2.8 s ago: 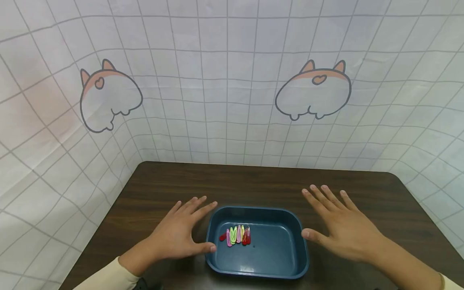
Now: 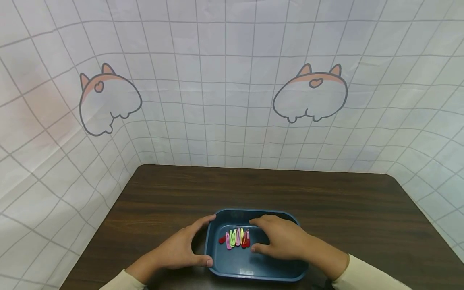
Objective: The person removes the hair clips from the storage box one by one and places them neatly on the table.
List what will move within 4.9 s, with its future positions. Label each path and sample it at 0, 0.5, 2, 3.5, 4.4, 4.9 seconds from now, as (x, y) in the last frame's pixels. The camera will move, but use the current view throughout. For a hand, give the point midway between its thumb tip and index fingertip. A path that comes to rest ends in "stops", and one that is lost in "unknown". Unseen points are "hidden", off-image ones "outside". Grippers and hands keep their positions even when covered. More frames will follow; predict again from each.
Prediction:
red hair clip: (248, 239) (248, 239) (247, 241) (253, 236) (268, 226) (277, 223)
right hand: (249, 232) (246, 233) (244, 236) (250, 231) (265, 223) (274, 220)

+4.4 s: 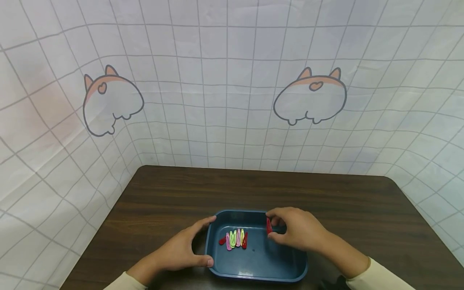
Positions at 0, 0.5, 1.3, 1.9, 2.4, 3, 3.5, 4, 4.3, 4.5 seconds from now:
red hair clip: (269, 226) (278, 223) (295, 220) (309, 223) (316, 228) (315, 237) (316, 239) stops
right hand: (266, 223) (275, 220) (291, 218) (304, 220) (309, 225) (309, 233) (310, 235) (310, 236) (311, 234) (310, 230)

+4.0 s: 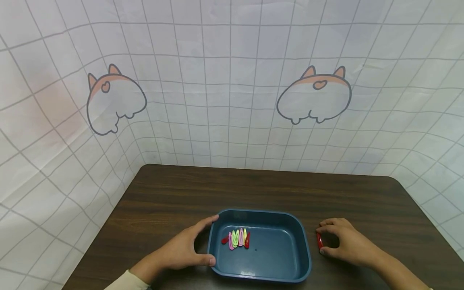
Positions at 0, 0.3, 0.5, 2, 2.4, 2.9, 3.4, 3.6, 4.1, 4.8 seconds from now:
right hand: (313, 237) (314, 235) (312, 231) (276, 227) (268, 229) (260, 230) (253, 231) (250, 232) (246, 235) (246, 237)

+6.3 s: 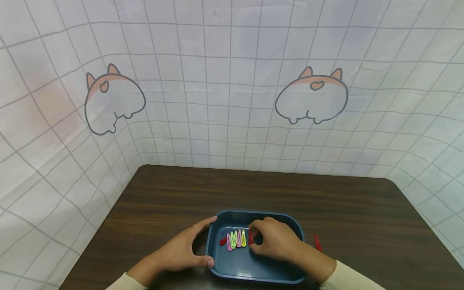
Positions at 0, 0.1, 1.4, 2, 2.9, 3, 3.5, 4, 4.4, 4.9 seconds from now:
red hair clip: (251, 238) (252, 237) (275, 229) (287, 229) (303, 227) (305, 227) (313, 229) (318, 233) (321, 236) (322, 239)
right hand: (248, 235) (249, 234) (271, 226) (283, 226) (299, 223) (300, 223) (307, 226) (311, 230) (314, 232) (316, 234)

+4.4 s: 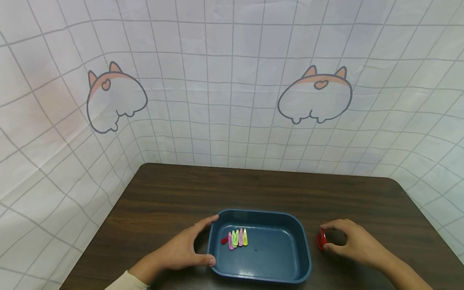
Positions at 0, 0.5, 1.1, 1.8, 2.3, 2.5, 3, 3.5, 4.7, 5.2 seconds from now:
right hand: (317, 233) (318, 235) (318, 236) (317, 231) (307, 221) (303, 218) (290, 219) (277, 220) (253, 229) (246, 231)

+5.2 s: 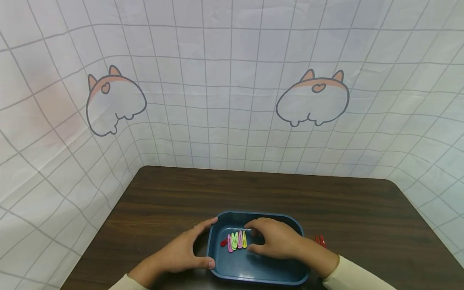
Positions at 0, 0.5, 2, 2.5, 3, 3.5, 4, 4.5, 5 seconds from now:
yellow hair clip: (244, 240) (244, 240) (246, 241) (249, 239) (253, 237) (264, 234) (276, 232) (289, 230) (296, 229)
right hand: (245, 234) (243, 235) (243, 238) (246, 236) (251, 233) (260, 230) (272, 229) (283, 227) (291, 226)

